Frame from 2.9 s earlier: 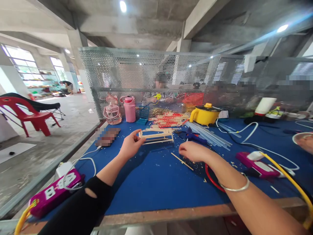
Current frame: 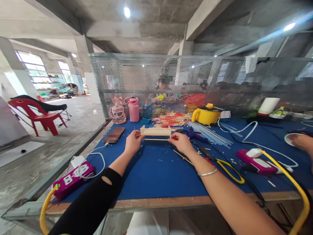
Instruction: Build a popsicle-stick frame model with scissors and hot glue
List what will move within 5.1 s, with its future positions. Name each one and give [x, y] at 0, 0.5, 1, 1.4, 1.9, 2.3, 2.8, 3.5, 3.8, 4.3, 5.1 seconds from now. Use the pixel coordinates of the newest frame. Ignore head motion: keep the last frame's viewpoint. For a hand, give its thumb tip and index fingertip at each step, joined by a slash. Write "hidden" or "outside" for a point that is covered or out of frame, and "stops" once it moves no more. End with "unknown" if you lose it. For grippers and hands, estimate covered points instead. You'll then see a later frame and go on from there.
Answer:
wooden stick frame model: [156, 134] [157, 140] [156, 141] [159, 151] stops
thin wooden stick: [183, 158] [185, 157] [187, 156] [166, 139] [164, 138] [161, 137] [159, 136] [159, 136] [159, 135] [159, 135] [159, 132]
left hand: [144, 136]/[142, 133] [141, 134]/[139, 133] [153, 135]/[152, 134] [153, 144]/[156, 143] [157, 144]/[155, 143] [157, 143]/[156, 143] stops
right hand: [168, 139]/[171, 140] [175, 158]/[176, 159] [192, 157]/[195, 161] [175, 137]/[174, 139] [171, 136]/[170, 138] [168, 132]/[166, 135] [161, 129]/[159, 132] [161, 129]/[159, 133] [161, 130]/[158, 133] [160, 131]/[156, 133] [159, 135]/[156, 131]

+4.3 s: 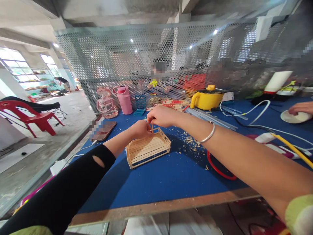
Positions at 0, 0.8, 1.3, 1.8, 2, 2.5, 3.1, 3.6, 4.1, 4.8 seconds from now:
thin wooden stick: [153, 127] [152, 124] [152, 126] [153, 126] [156, 121] [184, 156] [187, 162] [193, 159] [186, 149] [180, 147]
left hand: [152, 134]/[147, 136] [152, 134]/[147, 136] [152, 134]/[148, 137] [153, 134]/[148, 137] [154, 130]/[153, 130] [168, 168]/[174, 171] [178, 176]/[182, 184] [168, 175]/[172, 178] [156, 146]/[159, 150] [172, 158]/[168, 156]
right hand: [152, 122]/[148, 125] [152, 127]/[148, 123] [154, 129]/[152, 131] [154, 130]/[152, 132] [155, 128]/[152, 129] [172, 161]/[170, 164] [210, 173]/[204, 172] [194, 171]/[192, 180] [187, 159]/[192, 169] [193, 142]/[189, 142]

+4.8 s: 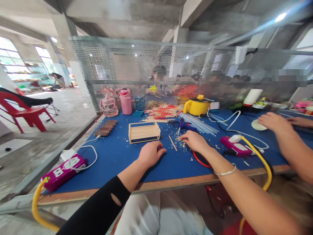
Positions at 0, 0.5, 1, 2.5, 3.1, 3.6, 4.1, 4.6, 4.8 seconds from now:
short wooden stick piece: hidden [180, 131] [179, 131] [162, 145] [164, 147] stops
red and yellow scissors: [200, 154] [200, 154] [200, 154] [199, 163] [182, 163] [184, 163] stops
left hand: [166, 150]/[163, 149] [165, 149]/[163, 150] [165, 146]/[165, 146] [161, 146]/[164, 152] [163, 147]/[166, 154] [164, 149]/[167, 154] stops
right hand: [184, 140]/[181, 140] [182, 140]/[179, 142] [176, 140]/[176, 142] [191, 165]/[192, 162] [173, 166]/[178, 165] [174, 169]/[185, 169] [174, 172]/[176, 161] [172, 171]/[180, 162] [172, 166]/[180, 165]

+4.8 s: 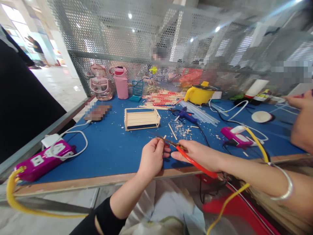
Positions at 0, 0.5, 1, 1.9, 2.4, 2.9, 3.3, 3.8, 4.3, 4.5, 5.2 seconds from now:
short wooden stick piece: [164, 137] hidden hidden hidden [157, 135] [160, 134] stops
red and yellow scissors: [187, 157] [179, 149] [178, 149] [179, 148] [198, 144] [196, 142] [194, 147] stops
blue hot glue gun: [185, 116] [185, 116] [185, 116] [185, 116] [185, 116] [185, 116] [185, 116] [184, 112] [186, 102] [183, 105] [186, 105]
right hand: [173, 157]/[182, 155] [182, 158]/[185, 156] [182, 158]/[184, 156] [181, 158]/[186, 159] [192, 143]/[204, 148] [191, 132]/[195, 130] [198, 142]/[187, 137] [188, 114]/[187, 113] [190, 108]/[189, 102] [189, 110]/[187, 105] [190, 110]/[189, 105]

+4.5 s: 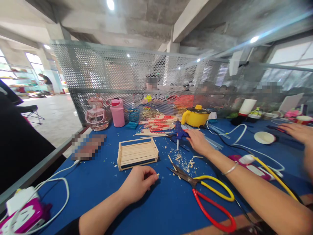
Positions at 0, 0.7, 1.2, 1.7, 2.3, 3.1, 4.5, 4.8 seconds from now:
short wooden stick piece: [157, 175] [157, 174] [157, 175] [158, 168] [154, 171] hidden hidden hidden
blue hot glue gun: [179, 133] [183, 132] [182, 137] stops
left hand: [160, 175]/[157, 182] [160, 174]/[157, 181] [160, 175]/[157, 181] [158, 170]/[156, 178] [156, 172]/[155, 182] [139, 145]/[146, 134] [140, 141]/[140, 133] [128, 137]/[126, 130]
right hand: [187, 137]/[184, 132] [188, 137]/[186, 132] [187, 140]/[185, 137] [164, 162]/[158, 159] [156, 171]/[156, 176] [150, 141]/[149, 142] [167, 152]/[160, 139] [209, 202]/[199, 183]

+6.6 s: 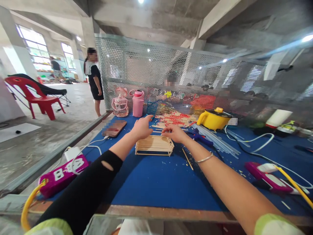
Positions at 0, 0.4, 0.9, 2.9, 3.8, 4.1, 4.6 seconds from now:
short wooden stick piece: hidden hidden hidden hidden [177, 176] [193, 189] hidden
red and yellow scissors: [231, 174] [231, 174] [231, 174] [231, 174] [265, 207] hidden hidden
left hand: [152, 130]/[153, 117] [159, 137]/[164, 123] [160, 134]/[167, 125] [164, 141]/[162, 146] [180, 178]/[179, 185] [194, 191]/[194, 203] [200, 205]/[203, 215]
right hand: [163, 134]/[162, 134] [162, 134]/[160, 134] [168, 133]/[164, 128] [183, 130]/[184, 128] [228, 196]/[229, 177] outside/[209, 200] outside/[200, 209]

